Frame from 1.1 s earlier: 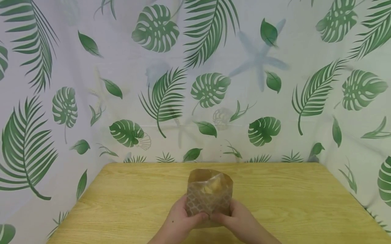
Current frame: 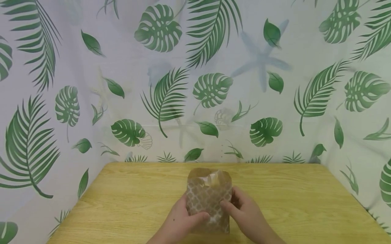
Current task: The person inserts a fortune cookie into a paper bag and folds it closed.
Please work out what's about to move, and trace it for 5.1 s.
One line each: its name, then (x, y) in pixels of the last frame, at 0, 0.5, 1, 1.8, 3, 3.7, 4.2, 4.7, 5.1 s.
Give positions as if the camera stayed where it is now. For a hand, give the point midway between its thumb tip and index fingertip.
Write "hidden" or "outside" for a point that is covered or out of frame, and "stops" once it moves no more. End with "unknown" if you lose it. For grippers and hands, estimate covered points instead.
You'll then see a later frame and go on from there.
brown patterned paper bag: (208, 202) (208, 200) (210, 202) (208, 207) (215, 211) (217, 208) (213, 205) (215, 204) (211, 204)
fortune cookie in clear wrapper: (211, 180) (211, 178) (210, 185) (215, 189) (220, 203) (216, 201) (214, 199) (214, 195) hidden
left hand: (211, 195) (200, 188) (200, 190) (202, 192) (208, 198) (204, 191) (202, 192) (200, 192) (197, 189)
right hand: (223, 190) (231, 189) (232, 189) (235, 183) (238, 191) (233, 188) (235, 189) (237, 188) (233, 194)

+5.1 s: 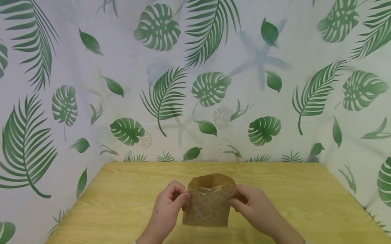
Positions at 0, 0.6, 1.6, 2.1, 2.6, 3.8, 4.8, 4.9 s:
brown patterned paper bag: (208, 203) (215, 187) (208, 180) (210, 181) (212, 184) (208, 216) (212, 221) (212, 221)
left hand: (195, 188) (200, 188) (193, 186) (194, 187) (197, 188) (200, 196) (207, 196) (209, 194)
right hand: (230, 193) (237, 185) (233, 188) (234, 188) (234, 188) (228, 193) (221, 196) (220, 197)

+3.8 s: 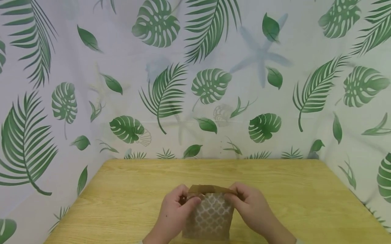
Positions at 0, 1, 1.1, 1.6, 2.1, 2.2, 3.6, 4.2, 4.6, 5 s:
brown patterned paper bag: (209, 213) (213, 219) (213, 219) (215, 220) (218, 220) (218, 219) (215, 222) (214, 229) (213, 229) (215, 226)
left hand: (201, 194) (208, 194) (210, 192) (212, 196) (213, 196) (211, 196) (209, 195) (216, 205) (215, 205) (211, 201)
right hand: (229, 190) (222, 194) (221, 195) (220, 200) (225, 195) (227, 194) (229, 195) (221, 203) (221, 205) (224, 200)

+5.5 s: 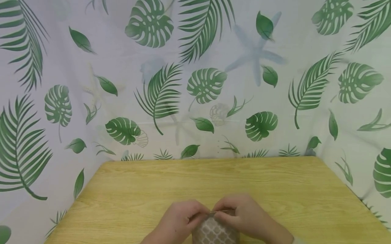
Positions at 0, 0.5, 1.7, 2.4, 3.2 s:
brown patterned paper bag: (215, 230) (214, 230) (215, 224) (221, 221) (220, 219)
left hand: (213, 206) (213, 204) (204, 197) (208, 194) (209, 195)
right hand: (218, 206) (218, 205) (229, 194) (235, 190) (234, 195)

